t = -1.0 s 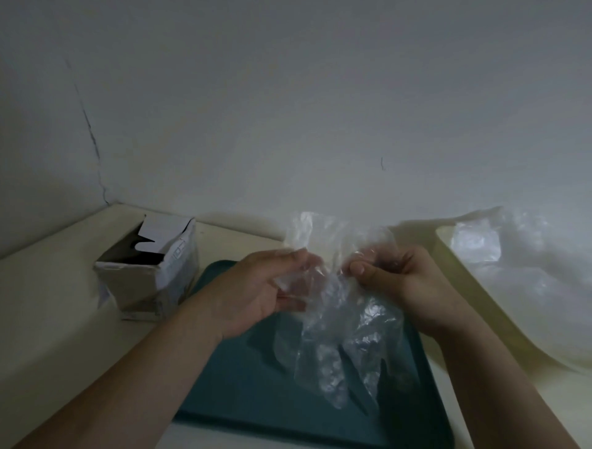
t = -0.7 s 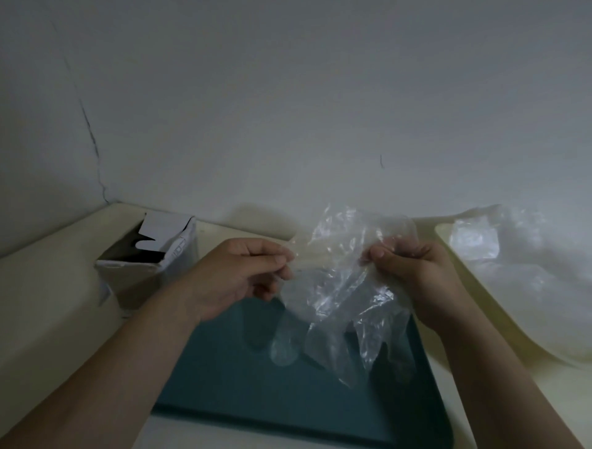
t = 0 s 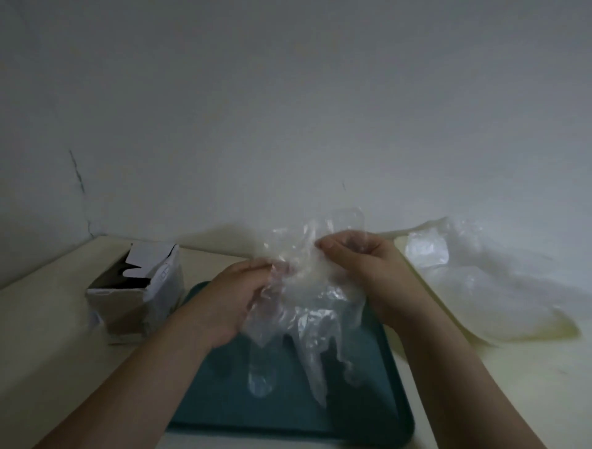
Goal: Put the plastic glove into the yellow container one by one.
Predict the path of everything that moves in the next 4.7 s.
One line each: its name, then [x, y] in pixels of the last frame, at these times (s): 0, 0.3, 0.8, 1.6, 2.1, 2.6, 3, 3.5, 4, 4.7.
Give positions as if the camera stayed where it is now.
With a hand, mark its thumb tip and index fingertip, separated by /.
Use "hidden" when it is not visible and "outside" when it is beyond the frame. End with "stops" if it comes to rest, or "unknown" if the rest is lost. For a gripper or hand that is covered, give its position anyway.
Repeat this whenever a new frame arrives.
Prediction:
clear plastic glove: [319, 273] [426, 231] [473, 270] hidden hidden hidden hidden hidden hidden hidden
clear plastic glove: [287, 301] [317, 289] [396, 226] [490, 271] hidden hidden hidden hidden hidden hidden
clear plastic glove: hidden hidden [476, 336] [476, 336] [476, 336] [476, 336] [476, 336] [285, 310] [273, 266] [238, 248]
left hand: [295, 277]/[296, 274] [320, 255]/[326, 255] [387, 196]/[403, 194] [448, 249]/[459, 250] [463, 279]/[455, 255] [463, 309]/[449, 304] [340, 296]/[355, 296] [281, 319]/[284, 328] [268, 261]/[276, 261] [251, 244]/[250, 243]
right hand: [327, 243]/[322, 248] [440, 195]/[428, 199] [467, 230]/[471, 236] [516, 217]/[509, 197] [445, 305]/[433, 289] [499, 293]/[455, 269] [384, 268]/[359, 244] [329, 310]/[308, 292] [295, 290]/[302, 266] [321, 285]/[314, 254]

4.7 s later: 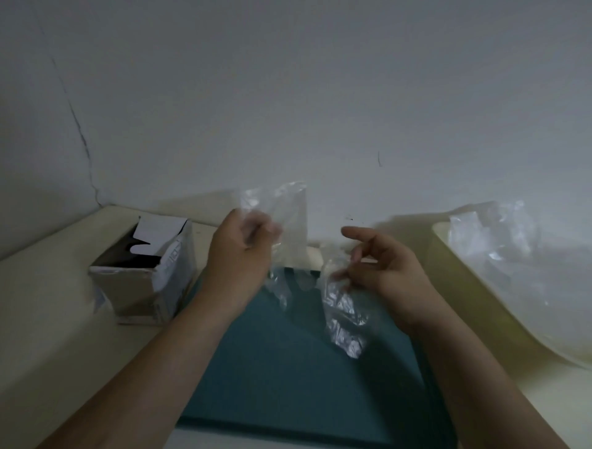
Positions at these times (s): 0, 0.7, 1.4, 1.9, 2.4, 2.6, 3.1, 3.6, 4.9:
clear plastic glove: [282, 236] [324, 267] [320, 291] [321, 320] [334, 334] [347, 346] [591, 367] hidden hidden
clear plastic glove: hidden hidden [319, 299] [335, 307] [334, 301] [337, 292] [535, 291] [531, 292] hidden
left hand: [273, 223]/[272, 222] [297, 245]/[285, 250] [278, 217]/[285, 226] [315, 264]/[316, 271] [310, 257]/[311, 261] [291, 249]/[292, 252] [349, 229]/[349, 235] [507, 169]/[505, 168] [478, 246]/[490, 241]
right hand: [350, 273]/[344, 238] [340, 251]/[330, 262] [349, 267]/[351, 272] [347, 266]/[339, 267] [347, 254]/[330, 259] [361, 243]/[348, 251] [556, 175]/[525, 192] [507, 247]/[515, 223] [478, 315]/[458, 309]

